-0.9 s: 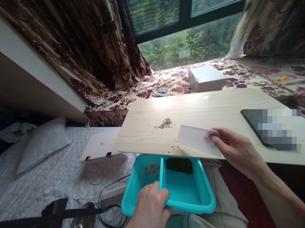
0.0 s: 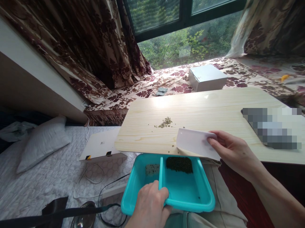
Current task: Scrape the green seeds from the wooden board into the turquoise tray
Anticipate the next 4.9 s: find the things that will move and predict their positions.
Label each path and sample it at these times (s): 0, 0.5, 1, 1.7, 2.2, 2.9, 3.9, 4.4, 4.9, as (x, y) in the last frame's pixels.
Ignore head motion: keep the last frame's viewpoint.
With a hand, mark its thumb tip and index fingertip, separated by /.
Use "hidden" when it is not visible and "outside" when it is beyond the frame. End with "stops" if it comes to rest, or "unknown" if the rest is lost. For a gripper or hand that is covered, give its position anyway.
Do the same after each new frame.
turquoise two-compartment tray: (168, 184) (163, 182) (172, 185) (174, 185) (175, 186) (174, 186) stops
translucent white plastic scraper: (198, 144) (190, 143) (209, 140) (204, 137) (208, 143) (209, 146) (198, 146) (206, 143) (202, 140)
small clump of green seeds: (173, 147) (173, 152) (183, 142) (184, 142) (185, 146) stops
left hand: (163, 203)/(164, 203) (158, 202)/(160, 203) (168, 207)/(167, 206) (171, 208)/(169, 207) (171, 209)/(170, 207) (171, 208)/(169, 207) (166, 205)/(167, 205) (168, 207)/(168, 206) (168, 207)/(168, 206)
right hand: (208, 138)/(205, 138) (198, 138)/(196, 138) (218, 135)/(219, 135) (217, 134)/(214, 133) (220, 138)/(216, 138) (218, 140)/(215, 139) (208, 142)/(206, 142) (217, 138)/(215, 138) (215, 136)/(212, 135)

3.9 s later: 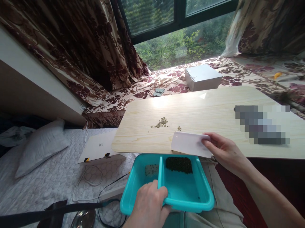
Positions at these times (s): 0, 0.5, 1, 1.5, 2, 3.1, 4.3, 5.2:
translucent white plastic scraper: (192, 144) (199, 141) (196, 139) (198, 136) (193, 133) (203, 144) (200, 142) (203, 141)
small clump of green seeds: (177, 144) (177, 144) (178, 144) (178, 144) (178, 145) (178, 149) stops
right hand: (201, 140)/(199, 140) (209, 136)/(208, 136) (207, 134)/(205, 133) (208, 131)/(206, 131) (200, 126)/(199, 127) (209, 135)/(208, 136) (205, 134)/(205, 134) (210, 134)/(209, 134)

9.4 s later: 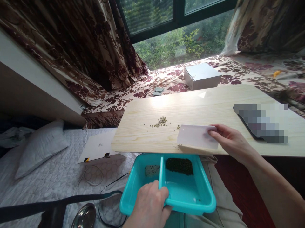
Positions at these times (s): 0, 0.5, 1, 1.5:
turquoise two-compartment tray: (168, 184) (167, 183) (167, 183) (193, 187)
small clump of green seeds: (180, 145) (181, 146) (182, 151) hidden
left hand: (164, 204)/(164, 203) (164, 203)/(164, 202) (163, 204)/(163, 202) (192, 206)/(189, 202)

